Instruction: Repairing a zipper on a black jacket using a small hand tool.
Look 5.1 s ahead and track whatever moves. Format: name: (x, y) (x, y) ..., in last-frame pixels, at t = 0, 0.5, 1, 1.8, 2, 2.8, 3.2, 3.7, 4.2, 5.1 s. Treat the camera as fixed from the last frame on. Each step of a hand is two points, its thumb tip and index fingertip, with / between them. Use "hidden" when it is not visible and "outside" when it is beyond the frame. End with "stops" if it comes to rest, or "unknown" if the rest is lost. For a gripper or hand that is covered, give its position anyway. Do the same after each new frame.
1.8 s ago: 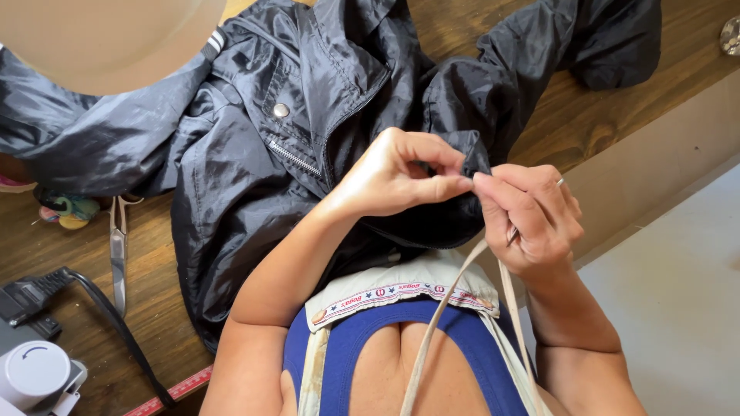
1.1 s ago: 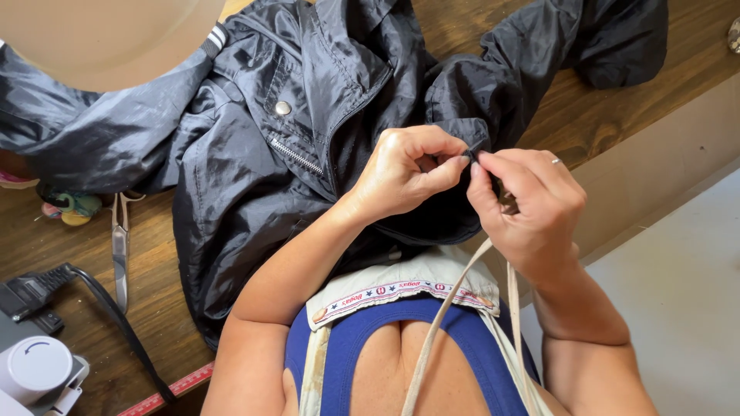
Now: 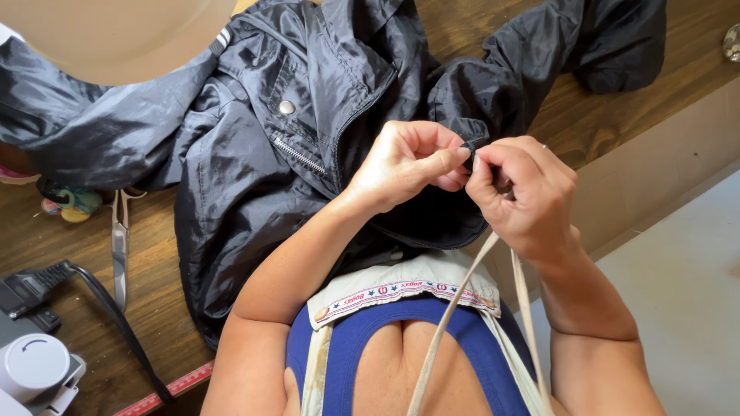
black jacket: (347, 129) (347, 127) (354, 130) (362, 129) (360, 129) (346, 130) stops
small yellow-handled thread snips: (504, 188) (499, 187) (493, 185) (514, 152) (519, 144) (547, 183) (504, 176) (510, 170) (517, 164) hidden
left hand: (467, 157)/(467, 160) (460, 151)/(462, 146) (452, 139)/(459, 125) (454, 143)/(455, 142) (463, 154)/(460, 152) (451, 144)/(453, 149) (451, 151)/(458, 152) (455, 144)/(461, 147) (458, 149)/(463, 153) (461, 155)/(464, 159)
right hand: (485, 150)/(482, 157) (472, 153)/(471, 156) (466, 147)/(468, 144) (477, 130)/(482, 145) (479, 139)/(481, 153) (508, 177)/(502, 167) (471, 146)/(474, 152) (473, 142)/(479, 145) (476, 137)/(477, 151) (480, 139)/(481, 158)

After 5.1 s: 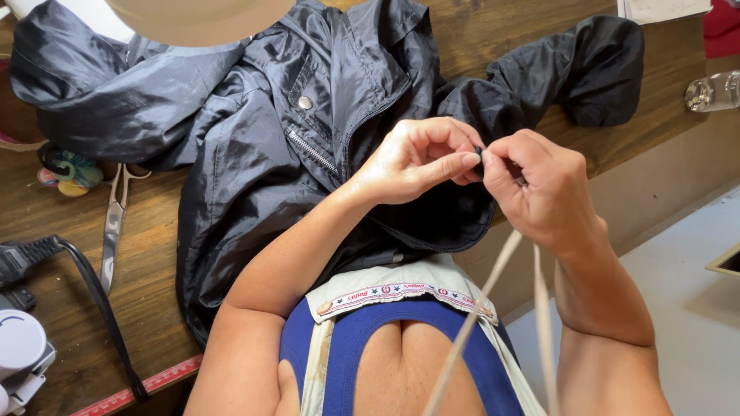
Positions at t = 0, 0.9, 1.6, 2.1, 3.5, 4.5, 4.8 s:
right hand: (493, 146)/(492, 163) (479, 248)/(477, 243) (498, 187)/(501, 198) (514, 196)/(512, 195) (495, 184)/(493, 175) (510, 200)/(495, 188) (501, 184)/(506, 179)

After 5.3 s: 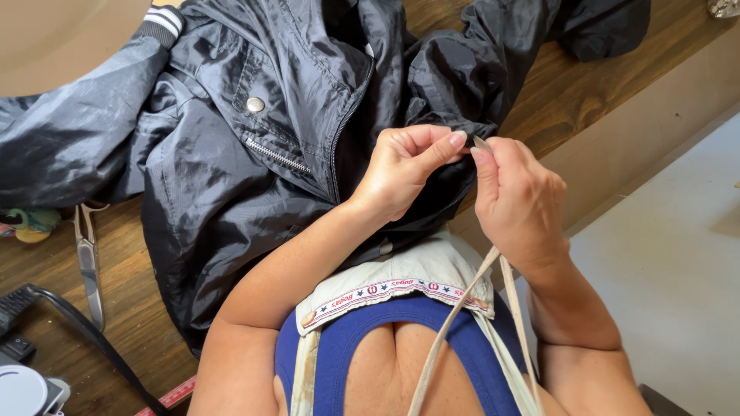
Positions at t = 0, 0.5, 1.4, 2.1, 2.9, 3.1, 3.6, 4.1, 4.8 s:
small yellow-handled thread snips: (486, 149) (485, 159) (489, 155) (461, 141) (511, 164) (487, 167) (489, 177) (524, 168) (503, 172)
left hand: (461, 135)/(464, 138) (458, 128)/(466, 136) (465, 131)/(459, 157) (456, 117)/(460, 147) (455, 113)/(464, 141) (454, 121)/(465, 145) (463, 139)/(468, 163) (468, 155)/(466, 153) (439, 125)/(444, 120)
right hand: (477, 152)/(488, 145) (477, 162)/(491, 153) (475, 147)/(491, 152) (458, 140)/(469, 143) (463, 154)/(501, 130) (464, 136)/(472, 134) (478, 142)/(470, 148) (475, 158)/(486, 142) (451, 150)/(457, 141)

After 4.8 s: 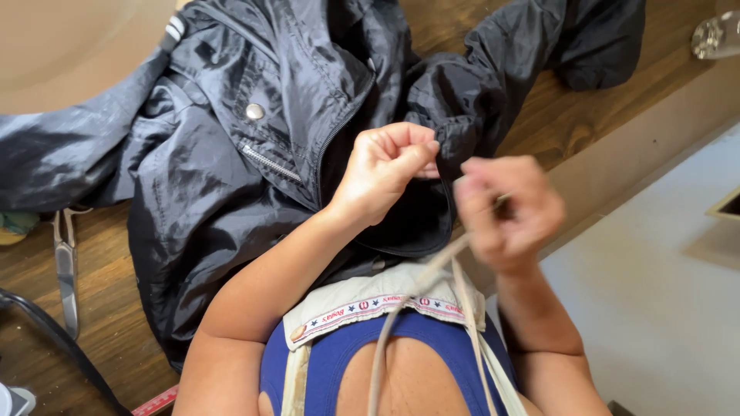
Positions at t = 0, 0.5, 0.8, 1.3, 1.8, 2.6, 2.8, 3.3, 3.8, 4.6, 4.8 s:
small yellow-handled thread snips: (499, 202) (498, 117) (497, 117) (500, 123) (496, 114) (477, 133) (473, 143) (479, 133) (489, 119) (514, 115) (516, 113)
left hand: (437, 147)/(442, 142) (433, 135)/(440, 128) (433, 135)/(440, 130) (431, 146)/(433, 150) (435, 144)/(441, 138) (436, 142)/(439, 134) (436, 145)/(441, 138) (424, 134)/(441, 128) (443, 162)/(439, 137) (447, 151)/(448, 149) (446, 145)/(450, 143)
right hand: (450, 176)/(457, 168) (457, 118)/(459, 115) (454, 121)/(459, 118) (454, 136)/(453, 131) (459, 131)/(462, 137) (469, 144)/(468, 128) (466, 147)/(464, 133) (466, 133)/(465, 127) (478, 120)/(467, 111) (479, 116)/(480, 116) (474, 120)/(469, 115)

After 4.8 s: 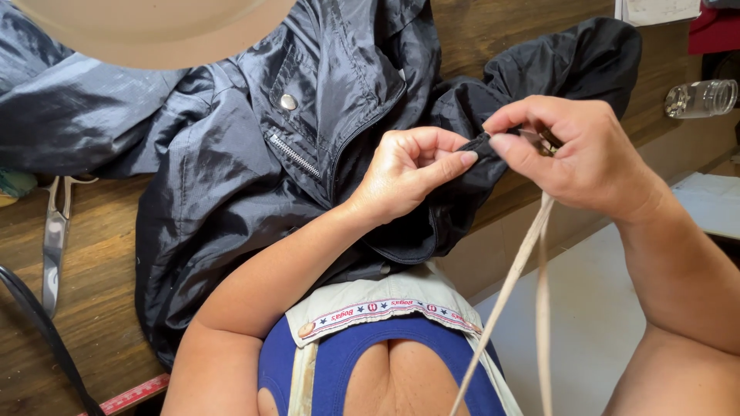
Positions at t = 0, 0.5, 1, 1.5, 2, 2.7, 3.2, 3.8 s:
small yellow-handled thread snips: (539, 140) (537, 118) (533, 130) (537, 139) (539, 141) (528, 140) (526, 142) (511, 143)
left hand: (470, 162)/(472, 160) (470, 162)/(468, 160) (461, 146)/(476, 148) (468, 154)/(467, 147) (461, 145)/(458, 139) (463, 149)/(460, 144) (455, 145)/(462, 139) (441, 144)/(438, 153)
right hand: (500, 141)/(494, 136) (492, 125)/(490, 117) (495, 137)/(495, 143) (496, 141)/(495, 139) (492, 145)/(488, 121) (486, 149)/(501, 117) (484, 150)/(501, 129) (472, 149)/(487, 131)

